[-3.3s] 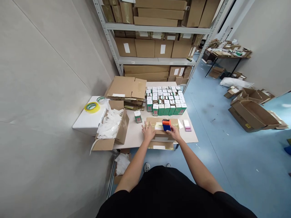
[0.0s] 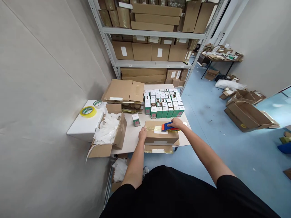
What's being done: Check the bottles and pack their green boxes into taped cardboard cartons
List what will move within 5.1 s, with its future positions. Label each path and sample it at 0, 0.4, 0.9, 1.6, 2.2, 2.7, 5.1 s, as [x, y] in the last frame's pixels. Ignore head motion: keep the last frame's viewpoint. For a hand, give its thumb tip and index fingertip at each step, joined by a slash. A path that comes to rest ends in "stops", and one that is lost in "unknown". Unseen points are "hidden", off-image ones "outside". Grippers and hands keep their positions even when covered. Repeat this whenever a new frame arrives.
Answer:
brown cardboard carton with white labels: [161, 134] [161, 134] [162, 134] [160, 134] [160, 133] [160, 132] [162, 128]
blue and orange tape dispenser: [168, 127] [178, 127] [190, 129] [185, 131] [187, 135] [190, 135] [193, 139]
left hand: [145, 127]/[146, 128] [144, 127]/[145, 128] [144, 127]/[145, 128] [144, 126]/[144, 127] [144, 126]/[144, 127] [144, 126]/[143, 127] [151, 133]/[144, 127]
right hand: [167, 125]/[172, 125] [178, 126]/[183, 126] [189, 127]/[195, 128] [184, 131]/[186, 129] [188, 139]/[188, 138] [188, 137]/[188, 135] [181, 124]/[178, 125]

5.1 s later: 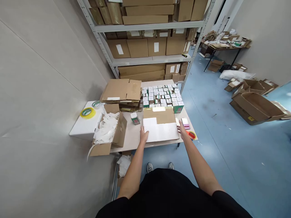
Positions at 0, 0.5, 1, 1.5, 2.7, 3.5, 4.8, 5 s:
brown cardboard carton with white labels: [160, 126] [161, 127] [162, 124] [160, 116] [160, 122] [150, 129] [148, 130] [147, 130]
right hand: [179, 121]/[176, 122] [180, 125]/[178, 125] [185, 123]/[181, 122] [189, 123]/[184, 119] [169, 126]/[170, 119] [150, 123]/[147, 115] [111, 135]/[111, 137] [110, 133]/[110, 134]

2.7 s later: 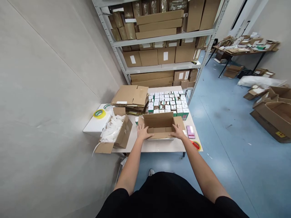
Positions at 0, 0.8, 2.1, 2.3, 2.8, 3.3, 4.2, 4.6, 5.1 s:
brown cardboard carton with white labels: [160, 127] [149, 133] [148, 134] [148, 135] [149, 136] [159, 132] stops
green and white bottle box: [137, 121] [137, 121] [137, 121] [137, 121] [137, 121] [137, 121] [137, 120] [138, 121] [135, 114]
piece of white packing paper: hidden hidden hidden [122, 128] [151, 125] [166, 135] stops
left hand: [154, 135]/[150, 127] [144, 145]/[142, 145] unknown
right hand: [169, 133]/[171, 125] [150, 127]/[148, 119] [115, 135]/[115, 136] [114, 133]/[114, 134] [147, 126]/[146, 125] [156, 124]/[155, 120] [135, 112]/[136, 116] [136, 114]/[138, 117] [138, 109]/[140, 109]

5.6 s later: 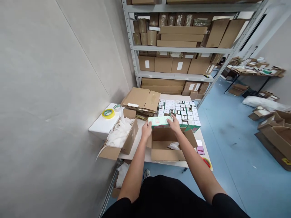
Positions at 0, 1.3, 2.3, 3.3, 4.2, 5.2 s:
brown cardboard carton with white labels: [169, 145] [155, 169] [138, 166] [136, 166] [137, 166] [168, 149]
green and white bottle box: [160, 121] [169, 143] stops
left hand: [150, 122]/[151, 119] [151, 181]/[149, 181] [137, 182]/[136, 184] [136, 176]/[135, 179] [138, 177]/[136, 179] [164, 161]/[163, 161]
right hand: [167, 119]/[170, 114] [159, 149]/[158, 140] [118, 151]/[117, 151] [124, 143]/[120, 142] [123, 144]/[119, 142] [177, 150]/[174, 143]

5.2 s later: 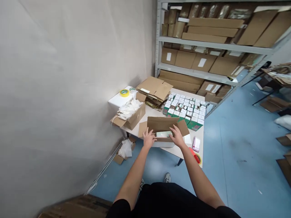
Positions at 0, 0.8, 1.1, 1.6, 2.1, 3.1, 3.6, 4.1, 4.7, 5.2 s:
brown cardboard carton with white labels: [163, 132] [164, 128] [164, 129] [161, 128] [162, 129] [163, 126] [165, 126] [164, 127] [169, 130] [168, 130]
left hand: [156, 140]/[155, 140] [150, 130]/[145, 122] [149, 131]/[148, 125] [150, 120]/[153, 117] [156, 120]/[156, 116] [151, 126]/[149, 121] [155, 123]/[154, 113] [165, 132]/[162, 122] [170, 135]/[168, 126] [169, 134]/[167, 125]
right hand: [170, 134]/[169, 128] [182, 132]/[184, 126] [180, 131]/[181, 126] [174, 131]/[175, 125] [174, 132]/[177, 128] [180, 132]/[179, 130] [175, 135]/[183, 132] [175, 135]/[182, 132] [194, 139]/[200, 135] [189, 156]/[191, 155]

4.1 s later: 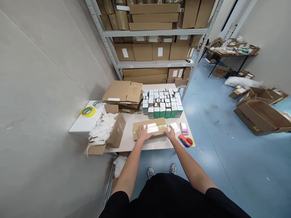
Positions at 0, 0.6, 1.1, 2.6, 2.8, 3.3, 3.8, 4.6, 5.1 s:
brown cardboard carton with white labels: [151, 130] [157, 129] stops
blue and orange tape dispenser: [186, 141] [186, 141] [186, 138] [165, 126] [164, 125] [163, 124] [161, 122] [153, 125] [153, 126]
left hand: [153, 134]/[147, 126] [160, 135]/[154, 126] [159, 134]/[153, 126] [157, 121]/[157, 117] [164, 121]/[164, 120] [155, 118]/[156, 120] [142, 120]/[143, 122] [138, 129]/[138, 131] [144, 130]/[143, 132]
right hand: [164, 131]/[169, 126] [181, 127]/[184, 121] [183, 142]/[184, 141] [164, 130]/[163, 126] [163, 130]/[163, 127] [164, 125]/[165, 126] [162, 123]/[164, 123] [152, 126]/[158, 125] [152, 127]/[157, 126]

